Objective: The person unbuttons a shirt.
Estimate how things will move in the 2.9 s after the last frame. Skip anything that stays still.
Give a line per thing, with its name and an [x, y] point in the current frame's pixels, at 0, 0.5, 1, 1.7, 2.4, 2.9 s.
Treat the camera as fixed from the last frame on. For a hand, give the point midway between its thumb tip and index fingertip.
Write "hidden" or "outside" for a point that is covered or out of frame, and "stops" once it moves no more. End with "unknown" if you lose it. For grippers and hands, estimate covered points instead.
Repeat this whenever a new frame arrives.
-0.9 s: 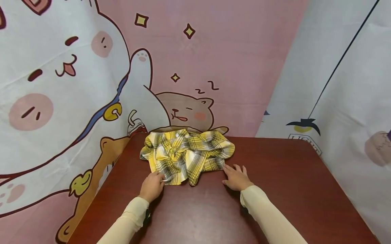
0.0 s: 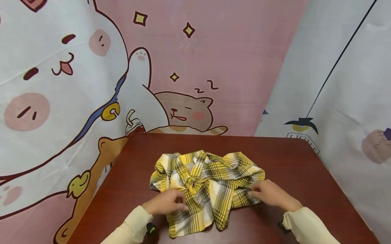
yellow plaid shirt: [206, 186] [207, 186] [207, 188] [208, 176] [206, 178] [208, 173]
left hand: [189, 205] [186, 165] [190, 162] [195, 144] [176, 183] [171, 160]
right hand: [255, 195] [231, 174] [235, 172] [244, 145] [251, 187] [268, 164]

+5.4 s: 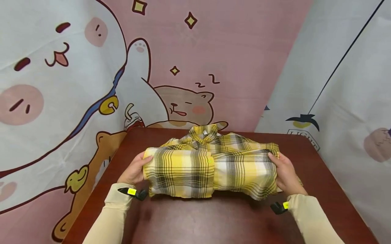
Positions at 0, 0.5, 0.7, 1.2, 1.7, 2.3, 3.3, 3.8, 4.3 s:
yellow plaid shirt: [211, 164] [215, 175] [215, 175] [215, 176] [215, 176] [215, 163] [216, 171] stops
left hand: [161, 155] [171, 168] [173, 171] [168, 166] [166, 162] [157, 174] [159, 194] [157, 186] [159, 184]
right hand: [271, 151] [267, 172] [264, 173] [266, 164] [269, 164] [283, 177] [283, 200] [285, 191] [283, 188]

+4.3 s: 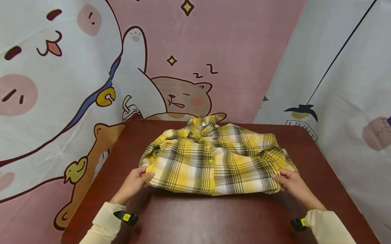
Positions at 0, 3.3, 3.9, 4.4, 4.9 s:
yellow plaid shirt: [214, 161] [212, 175] stops
left hand: [158, 176] [141, 145] [160, 178] unknown

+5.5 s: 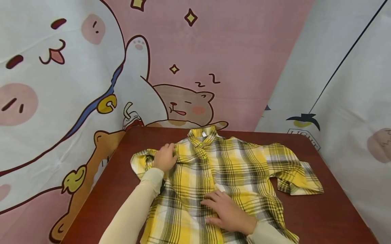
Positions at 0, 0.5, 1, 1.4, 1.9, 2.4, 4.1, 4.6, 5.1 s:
left hand: [182, 153] [180, 153] [138, 166] [141, 152] [135, 140] [136, 159] unknown
right hand: [205, 216] [207, 218] [245, 180] [251, 183] stops

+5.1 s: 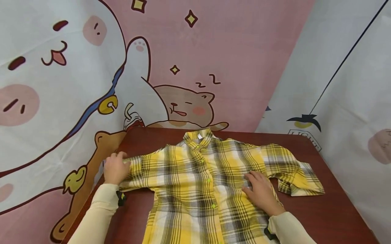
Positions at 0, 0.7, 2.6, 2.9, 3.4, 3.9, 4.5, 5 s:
right hand: [247, 182] [316, 177] unknown

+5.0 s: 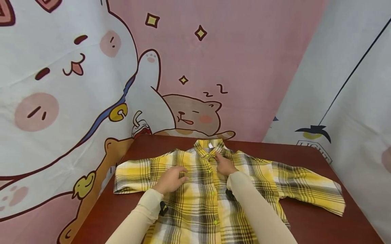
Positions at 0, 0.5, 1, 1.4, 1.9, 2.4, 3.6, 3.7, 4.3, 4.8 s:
left hand: [193, 176] [201, 167] [214, 164] [214, 159] [219, 164] [217, 162] stops

